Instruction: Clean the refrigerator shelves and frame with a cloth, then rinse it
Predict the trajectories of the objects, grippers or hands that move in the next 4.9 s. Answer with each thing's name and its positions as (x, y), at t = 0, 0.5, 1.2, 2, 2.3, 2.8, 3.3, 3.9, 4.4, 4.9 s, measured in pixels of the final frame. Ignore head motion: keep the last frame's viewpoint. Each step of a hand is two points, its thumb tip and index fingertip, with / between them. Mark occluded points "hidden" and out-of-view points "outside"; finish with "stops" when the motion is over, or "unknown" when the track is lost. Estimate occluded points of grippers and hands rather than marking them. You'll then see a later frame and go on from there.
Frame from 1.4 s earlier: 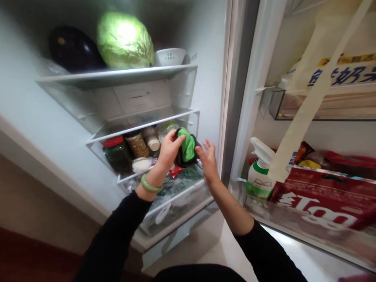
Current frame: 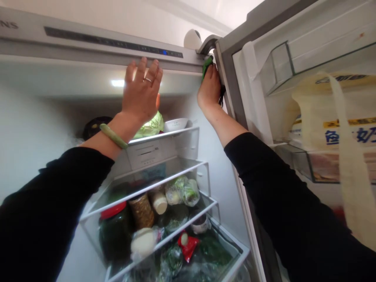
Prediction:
green and black cleaning cloth: (210, 72) (215, 103) (193, 65) (217, 84) (215, 76) (216, 85) (217, 90) (203, 55) (199, 57) (187, 54)
left hand: (174, 98)/(168, 72) (178, 95)/(170, 69) (171, 102)/(165, 65) (170, 101)/(171, 60) (170, 105)/(171, 57) (175, 117)/(170, 62) (174, 106)/(170, 65) (175, 113)/(168, 67) (175, 110)/(167, 67) (165, 101)/(159, 61)
right hand: (208, 78)/(203, 66) (212, 111)/(207, 98) (189, 79)/(185, 63) (211, 94)/(210, 80) (213, 90)/(211, 75) (213, 98)/(210, 82) (214, 104)/(212, 89) (196, 68)/(200, 50) (189, 59)/(187, 48) (173, 57)/(174, 47)

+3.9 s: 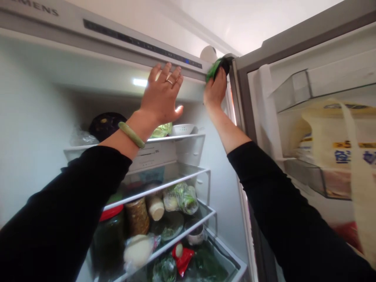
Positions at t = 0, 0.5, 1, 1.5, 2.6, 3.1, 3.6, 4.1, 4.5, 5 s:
green and black cleaning cloth: (219, 69) (215, 70) (206, 66) (217, 72) (209, 71) (211, 67) (127, 32) (210, 64) (198, 67) (71, 31)
left hand: (192, 118)/(190, 75) (192, 115)/(189, 75) (185, 105)/(184, 68) (133, 103)/(126, 51) (124, 105)/(106, 53) (120, 107)/(108, 51) (117, 98)/(88, 33) (118, 105)/(94, 46) (119, 111)/(93, 48) (62, 105)/(15, 25)
right hand: (212, 80)/(216, 65) (207, 71)/(205, 61) (194, 67)/(194, 58) (208, 77)/(209, 68) (202, 73)/(199, 65) (202, 74)/(204, 65) (92, 34)/(103, 19) (199, 67)/(203, 58) (183, 67)/(190, 57) (24, 39)/(24, 4)

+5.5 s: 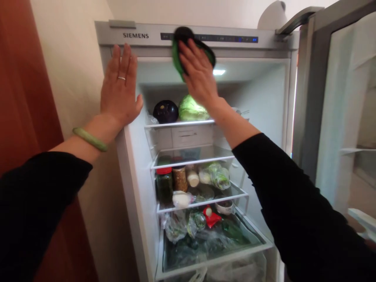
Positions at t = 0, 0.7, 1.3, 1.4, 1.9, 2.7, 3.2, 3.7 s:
green and black cleaning cloth: (192, 53) (238, 46) (215, 40) (231, 38) (190, 43) (111, 43) (137, 59) (281, 59)
left hand: (143, 96)/(138, 57) (146, 100)/(137, 56) (147, 101)/(136, 53) (147, 102)/(137, 54) (144, 94)/(116, 43) (132, 102)/(100, 59) (141, 110)/(112, 70) (120, 104)/(111, 71)
right hand: (182, 73)/(170, 54) (217, 51)/(219, 36) (202, 56)/(202, 37) (217, 55)/(216, 37) (170, 56)/(179, 36) (98, 64)/(81, 47) (132, 79)/(116, 64) (268, 65)/(282, 50)

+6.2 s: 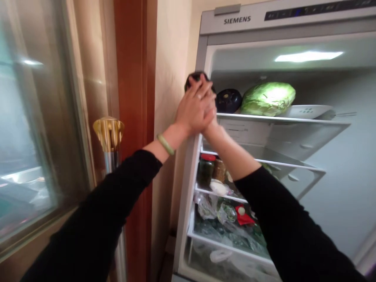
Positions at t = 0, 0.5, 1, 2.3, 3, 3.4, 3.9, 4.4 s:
green and black cleaning cloth: (199, 85) (201, 85) (197, 104) (203, 81) (202, 86) (201, 94) (202, 82) (204, 67)
left hand: (215, 113)/(216, 97) (194, 81)/(205, 85) (201, 105)/(204, 97) (202, 84)/(199, 68) (203, 90)/(200, 72) (202, 96)/(200, 77) (205, 87)/(200, 65) (206, 78)/(200, 55)

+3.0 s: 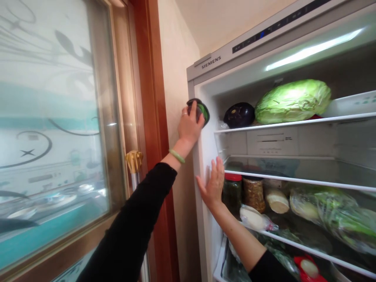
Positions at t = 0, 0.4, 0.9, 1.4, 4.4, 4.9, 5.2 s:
green and black cleaning cloth: (199, 112) (199, 118) (198, 109) (197, 98) (241, 88) (246, 86) (241, 88)
left hand: (200, 115)/(195, 102) (199, 120)/(195, 107) (201, 112)/(194, 98) (201, 105)/(193, 91) (214, 114)/(199, 92) stops
right hand: (198, 174)/(214, 160) (197, 175)/(212, 160) (196, 175)/(210, 160) (199, 177)/(213, 163) (245, 82)/(242, 81) (251, 82)/(251, 77) (249, 78)/(247, 74)

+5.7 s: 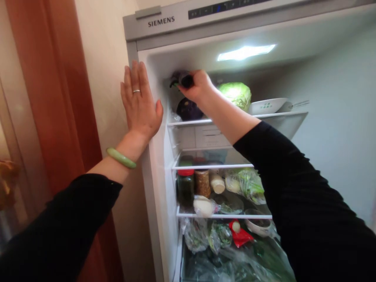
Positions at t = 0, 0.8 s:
green and black cleaning cloth: (183, 81) (230, 73)
left hand: (171, 98)/(144, 63) (161, 111)/(137, 65)
right hand: (191, 71)/(187, 69) (231, 59)/(234, 56)

